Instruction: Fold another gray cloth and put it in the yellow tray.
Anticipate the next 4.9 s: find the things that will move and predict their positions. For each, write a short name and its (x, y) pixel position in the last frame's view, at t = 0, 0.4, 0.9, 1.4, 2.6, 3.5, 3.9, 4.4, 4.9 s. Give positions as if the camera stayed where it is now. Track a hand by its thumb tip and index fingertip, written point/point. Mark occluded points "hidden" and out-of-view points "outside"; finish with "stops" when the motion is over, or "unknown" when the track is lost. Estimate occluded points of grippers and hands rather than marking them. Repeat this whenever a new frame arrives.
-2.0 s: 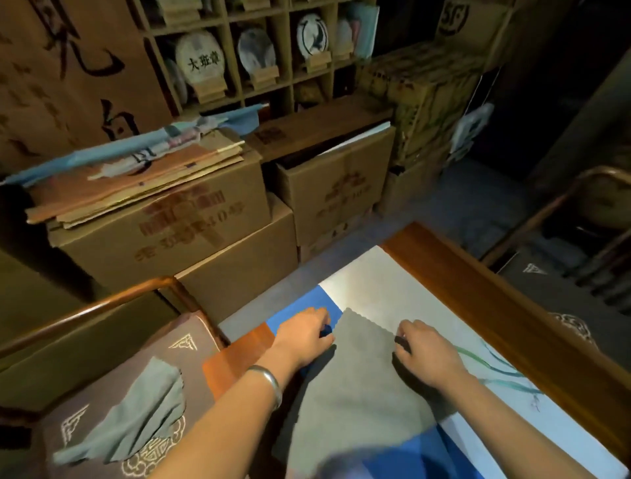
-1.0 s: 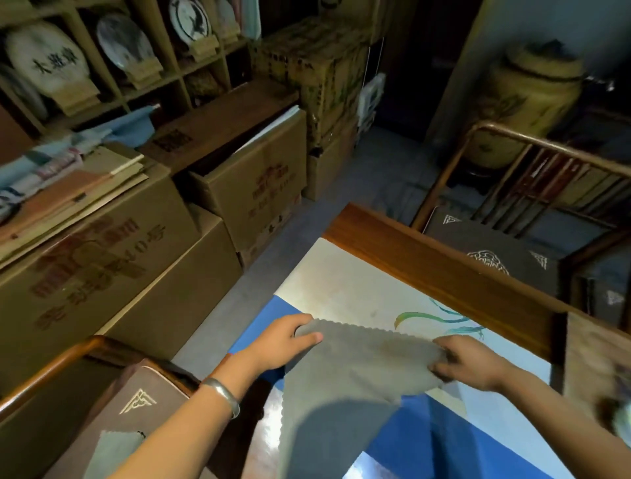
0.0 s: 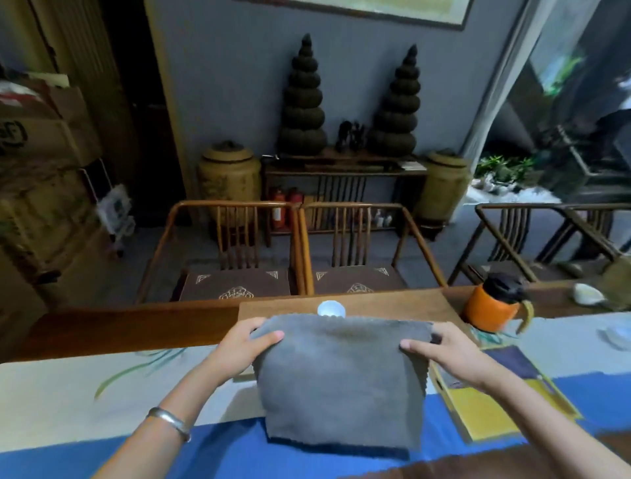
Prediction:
gray cloth: (342, 383) (396, 334) (383, 442) (373, 473) (366, 470) (363, 476) (362, 475) (361, 473) (403, 457)
left hand: (283, 330)/(286, 332) (332, 298)/(330, 297) (313, 441)/(326, 447) (308, 461)/(313, 465) outside (286, 468)/outside (287, 478)/outside outside (357, 442)/(359, 441)
right hand: (399, 341)/(399, 346) (452, 303)/(462, 317) (444, 430)/(460, 454) (428, 452)/(445, 469) outside (423, 452)/(434, 465) (423, 462)/(429, 470) (367, 478)/(363, 462) (349, 463)/(363, 451)

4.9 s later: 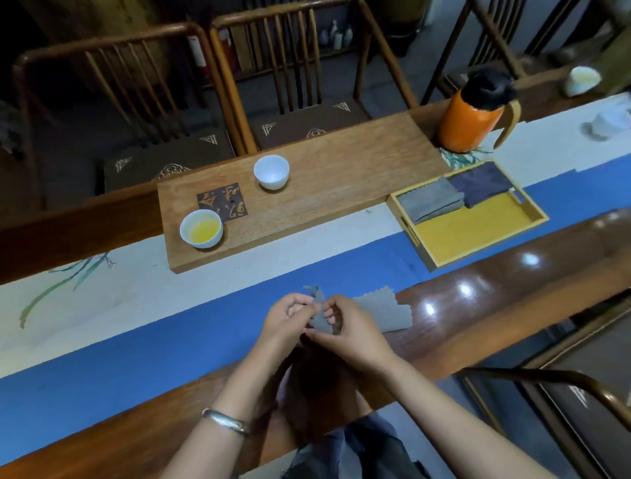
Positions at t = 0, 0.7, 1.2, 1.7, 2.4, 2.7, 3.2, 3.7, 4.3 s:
gray cloth: (363, 309) (382, 307) (337, 316) (323, 326) (321, 327) (318, 326) (317, 327) (362, 312) (382, 316)
left hand: (314, 306)/(315, 305) (345, 307)/(336, 299) (269, 332)/(264, 323) (265, 333)/(263, 329) (257, 337)/(256, 342) (267, 342)/(256, 343) (266, 342)/(257, 337) (345, 294)/(341, 297) (354, 328)/(340, 338)
right hand: (304, 330)/(321, 313) (380, 314)/(374, 309) (301, 342)/(300, 339) (386, 310)/(390, 295) (380, 296)/(382, 291) (377, 293)/(382, 280) (334, 326)/(329, 320) (346, 340)/(342, 314) (388, 323)/(391, 319)

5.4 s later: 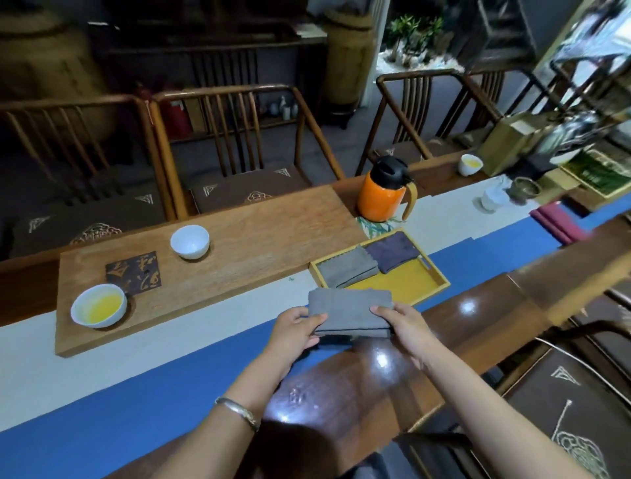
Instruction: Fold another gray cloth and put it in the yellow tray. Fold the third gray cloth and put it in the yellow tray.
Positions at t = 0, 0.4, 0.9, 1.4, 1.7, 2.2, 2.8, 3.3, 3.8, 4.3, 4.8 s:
gray cloth: (350, 311) (375, 287) (363, 290) stops
left hand: (323, 314)/(320, 316) (357, 302)/(353, 307) (340, 299)/(334, 300) (321, 294)/(319, 305) (258, 338)/(252, 351) unknown
right hand: (371, 309)/(371, 310) (389, 278)/(393, 273) (375, 286)/(381, 275) (376, 274)/(383, 266) (327, 284)/(327, 275) outside unknown

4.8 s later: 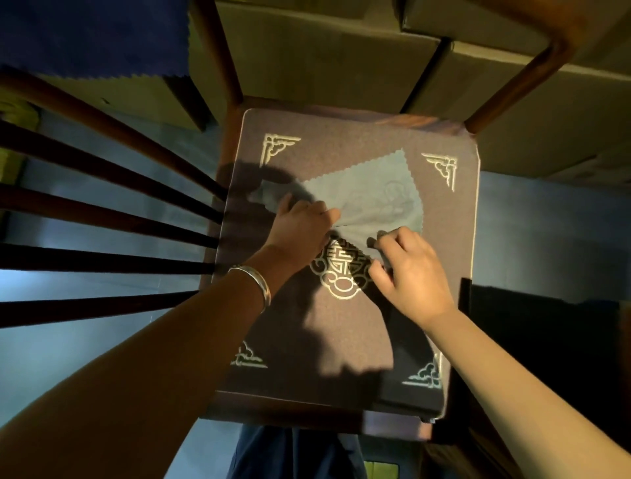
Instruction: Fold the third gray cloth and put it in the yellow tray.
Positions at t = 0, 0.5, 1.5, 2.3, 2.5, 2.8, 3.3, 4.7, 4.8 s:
gray cloth: (360, 202) (438, 363) hidden hidden hidden hidden hidden hidden hidden
left hand: (327, 228)/(329, 220) (416, 311)/(410, 287) unknown
right hand: (377, 260)/(379, 249) (572, 382)/(600, 400) unknown

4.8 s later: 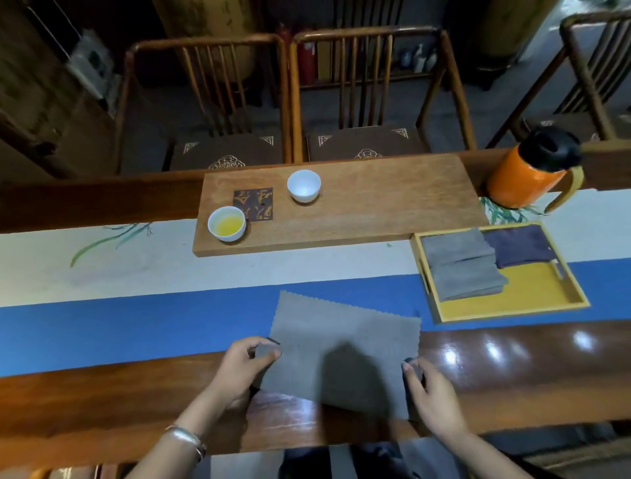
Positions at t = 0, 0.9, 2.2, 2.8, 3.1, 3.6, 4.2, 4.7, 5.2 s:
gray cloth: (340, 354) (345, 336) (333, 348) (330, 345) (339, 345) (359, 346) (395, 353) (416, 341) (563, 304)
left hand: (277, 356)/(279, 355) (273, 370)/(279, 354) (270, 333)/(267, 326) (257, 329)/(258, 329) (287, 333)/(268, 340) (324, 332)/(318, 329) (354, 341)/(348, 348) (397, 336)/(399, 339) (509, 293)/(499, 294)
right hand: (406, 367)/(404, 377) (403, 403)/(407, 383) (404, 345)/(407, 335) (394, 354)/(398, 340) (336, 356)/(341, 335) (369, 339)/(352, 348) (414, 359)/(419, 372) (432, 349)/(419, 362) (582, 308)/(586, 316)

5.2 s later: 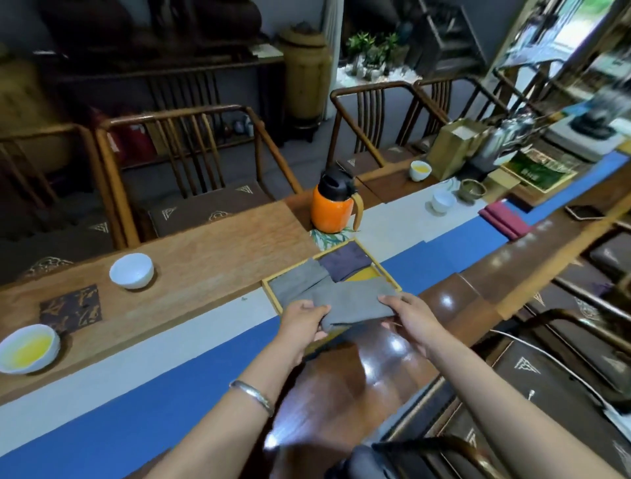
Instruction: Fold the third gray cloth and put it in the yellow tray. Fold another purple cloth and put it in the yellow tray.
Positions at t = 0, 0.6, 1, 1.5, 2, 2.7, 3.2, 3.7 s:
gray cloth: (355, 301) (368, 267) (367, 268) (369, 262) (364, 268) (371, 272) hidden hidden
left hand: (329, 306)/(320, 310) (347, 283)/(344, 289) (340, 281)/(332, 282) (342, 279)/(331, 279) (352, 290)/(351, 282) (257, 362)/(255, 354) unknown
right hand: (378, 296)/(382, 301) (380, 271)/(393, 270) (378, 281)/(385, 274) (381, 270)/(386, 265) (381, 283)/(373, 276) (320, 314)/(312, 312) outside unknown

